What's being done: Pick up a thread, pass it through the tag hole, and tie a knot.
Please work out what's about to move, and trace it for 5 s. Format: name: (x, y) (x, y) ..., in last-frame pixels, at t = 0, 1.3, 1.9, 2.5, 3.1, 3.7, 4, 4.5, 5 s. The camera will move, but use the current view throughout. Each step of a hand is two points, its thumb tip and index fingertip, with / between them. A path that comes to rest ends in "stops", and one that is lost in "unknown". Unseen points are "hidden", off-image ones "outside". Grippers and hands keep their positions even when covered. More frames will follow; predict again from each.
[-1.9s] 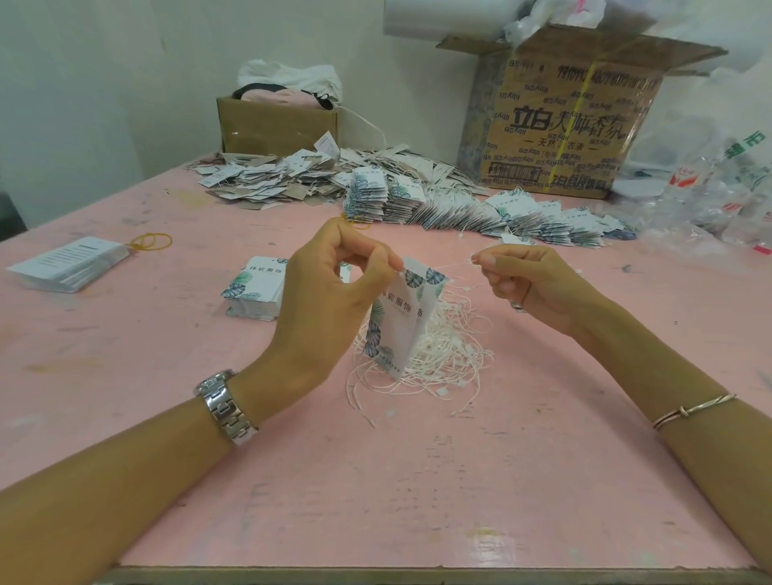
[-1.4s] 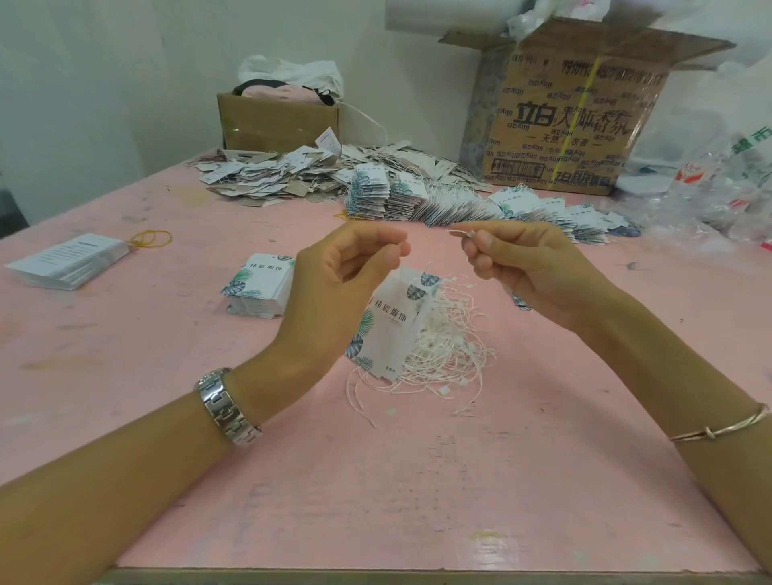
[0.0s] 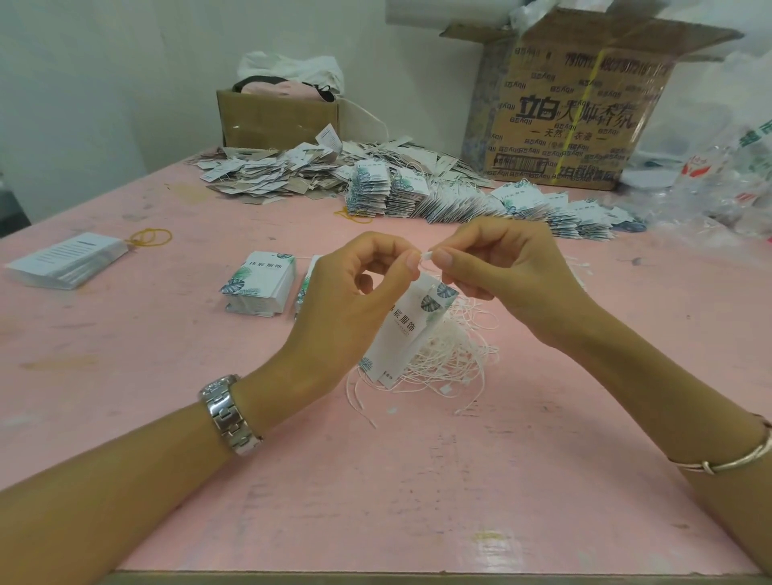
leaf-print paper tag pair: (405, 329) (405, 336) (405, 328) (423, 295) (394, 253) (597, 222) (574, 263) (564, 272) hidden
white tag thread: (426, 257) (418, 275) (447, 250) (462, 234) hidden hidden hidden hidden hidden
left hand: (414, 257)/(420, 262) (413, 279)/(410, 283) (403, 262)/(414, 238) (406, 269)/(410, 253) (364, 232)/(361, 224) (390, 243)/(393, 241) (398, 250)/(402, 247) (404, 258)/(407, 255) (405, 273)/(406, 274)
right hand: (439, 256)/(434, 261) (422, 279)/(422, 279) (470, 221)/(471, 231) (472, 242)/(467, 239) (428, 270)/(431, 257) (612, 230)/(616, 221) (600, 265)/(596, 261) (587, 271)/(583, 268) (512, 246)/(505, 245)

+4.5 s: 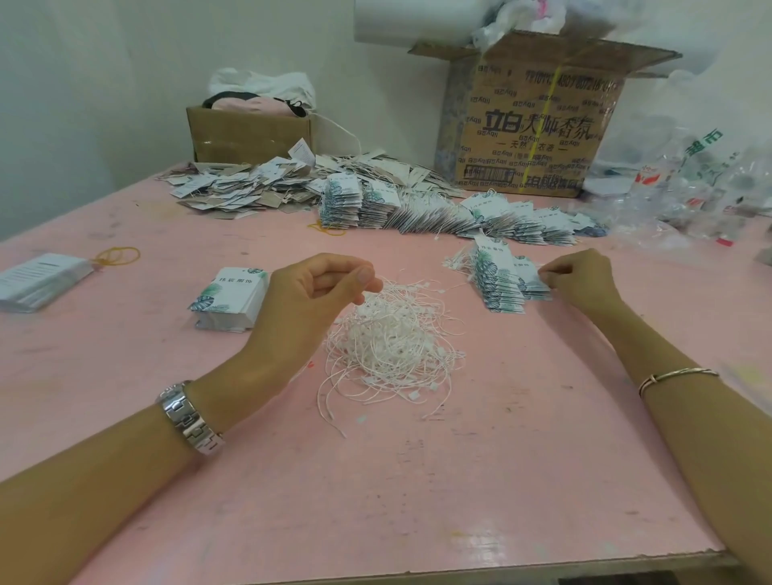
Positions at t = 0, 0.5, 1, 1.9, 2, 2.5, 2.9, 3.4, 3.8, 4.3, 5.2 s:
white tag thread: hidden hidden hidden (386, 257) (386, 256) (452, 238) (463, 218) (429, 294) (411, 284) (408, 279) (401, 266)
left hand: (367, 271)/(372, 268) (371, 285)/(372, 286) (388, 299)/(387, 303) (364, 246)/(368, 248) (354, 234)/(358, 236) (394, 316)/(389, 316) (399, 305)/(401, 284) (394, 291)/(390, 261) (402, 305)/(405, 316) (398, 295)/(406, 302) (333, 282)/(336, 264)
right hand: (549, 276)/(546, 273) (476, 255)/(469, 254) (391, 315)/(386, 312) (410, 274)/(406, 278) (415, 270)/(409, 275) (487, 190)/(475, 210) (472, 193)/(481, 220) (412, 246)/(390, 271) (411, 279)/(410, 268) (408, 279)/(405, 274) (409, 271)/(411, 272)

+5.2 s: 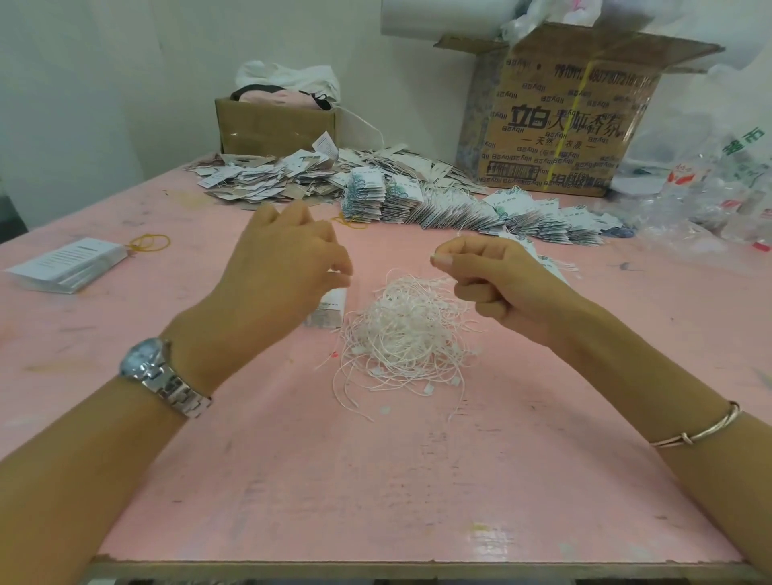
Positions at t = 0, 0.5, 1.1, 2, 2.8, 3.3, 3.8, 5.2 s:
white tag thread: (429, 259) (419, 271) (422, 270) hidden hidden hidden hidden hidden
green leaf-print paper tag: (330, 293) (328, 288) (329, 282) (403, 286) (404, 285) (405, 284) (413, 284) (399, 320)
blue leaf-print paper tag: (260, 277) (260, 277) (260, 277) (260, 277) (252, 273) (248, 259) (383, 257) (403, 294)
left hand: (359, 273)/(362, 256) (335, 304)/(338, 278) (349, 251)/(334, 248) (270, 246)/(218, 260) (244, 250)/(205, 272) (238, 234)/(223, 264) (375, 251)/(366, 269) (395, 257)/(407, 267)
right hand: (437, 264)/(438, 266) (427, 277)/(421, 277) (427, 272)/(427, 277) (418, 282)/(419, 283) (420, 282)/(419, 284) (420, 282)/(420, 282) (421, 270)/(422, 268) (431, 256)/(425, 251)

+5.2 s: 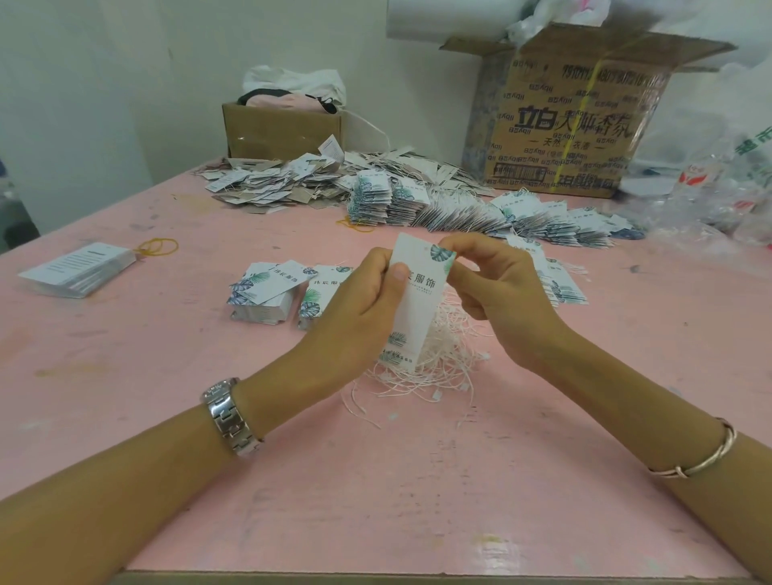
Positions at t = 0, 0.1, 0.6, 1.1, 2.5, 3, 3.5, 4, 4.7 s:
green leaf-print paper tag: (408, 326) (412, 326) (416, 328) (419, 331) (407, 344) (405, 342) (408, 349) stops
blue leaf-print paper tag: (414, 302) (418, 302) (422, 305) (426, 306) (409, 333) (407, 333) (410, 341) stops
left hand: (403, 261)/(415, 272) (409, 265)/(418, 277) (414, 269)/(420, 285) (416, 272)/(429, 283) (413, 285)/(403, 290) (404, 289)/(391, 288) (407, 288)/(392, 290) (407, 264)/(408, 262) (411, 282)/(410, 288)
right hand: (440, 261)/(434, 256) (441, 261)/(436, 257) (438, 268)/(435, 262) (439, 274)/(434, 266) (453, 269)/(459, 282) (475, 257)/(474, 269) (490, 243)/(472, 256) (457, 258)/(445, 248) (434, 278)/(427, 279)

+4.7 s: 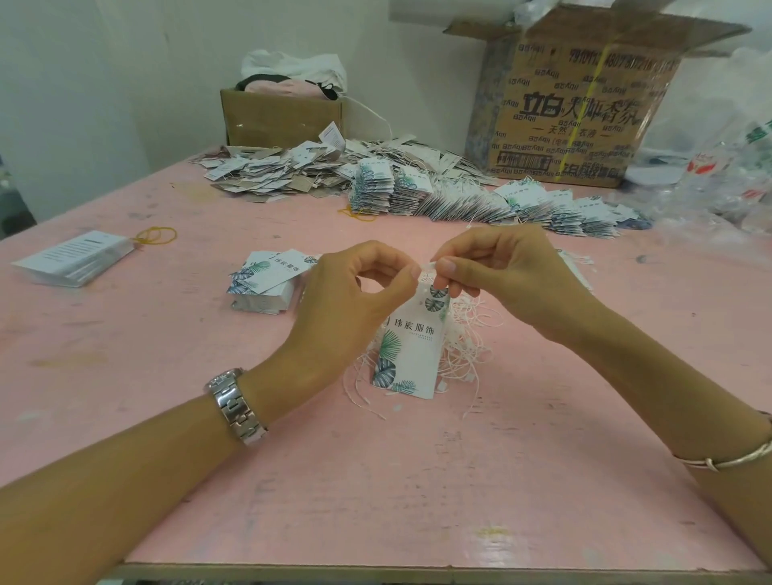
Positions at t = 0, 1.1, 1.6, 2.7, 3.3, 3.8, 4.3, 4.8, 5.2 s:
white tag thread: (427, 270) (432, 276) (426, 284) (470, 243) (486, 230) (466, 223) hidden hidden hidden
green leaf-print paper tag: (409, 344) (409, 348) (410, 350) (430, 343) (456, 339) (447, 285) (414, 250) (570, 201) (576, 258)
blue leaf-print paper tag: (411, 335) (412, 340) (412, 340) (434, 334) (465, 315) (444, 278) (412, 247) (570, 199) (574, 256)
left hand: (416, 271)/(415, 276) (429, 276)/(423, 280) (422, 285)/(414, 288) (420, 285)/(430, 251) (440, 301)/(450, 298) (411, 265)/(424, 261) (382, 250)/(388, 238) (408, 268)/(407, 251) (415, 275)/(414, 263)
right hand: (439, 266)/(432, 267) (436, 276)/(432, 278) (426, 286)/(428, 288) (493, 208)/(487, 213) (511, 194)/(510, 196) (469, 242)/(467, 258) (449, 263)/(452, 251) (588, 212)/(592, 204) (598, 255)/(600, 249)

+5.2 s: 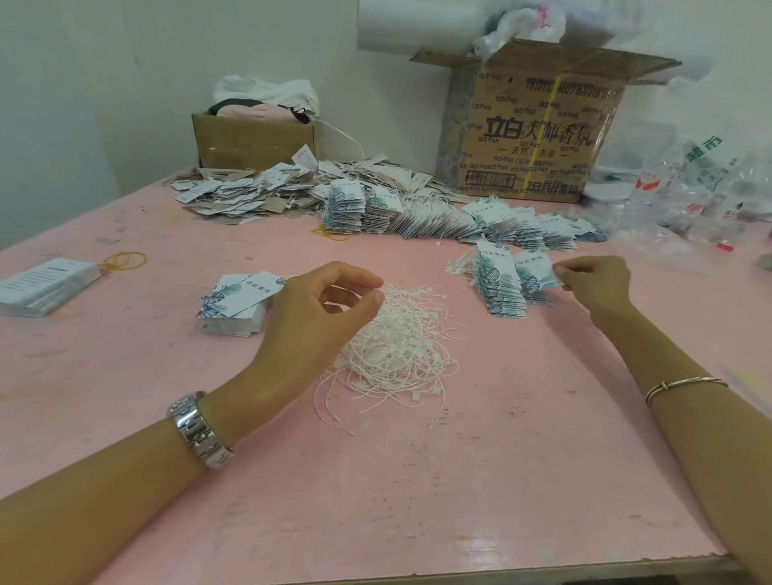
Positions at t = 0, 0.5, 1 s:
left hand: (381, 294)/(379, 283) (386, 302)/(387, 293) (426, 347)/(423, 347)
right hand: (557, 268)/(558, 263) (546, 279)/(541, 278) (530, 263)/(526, 273)

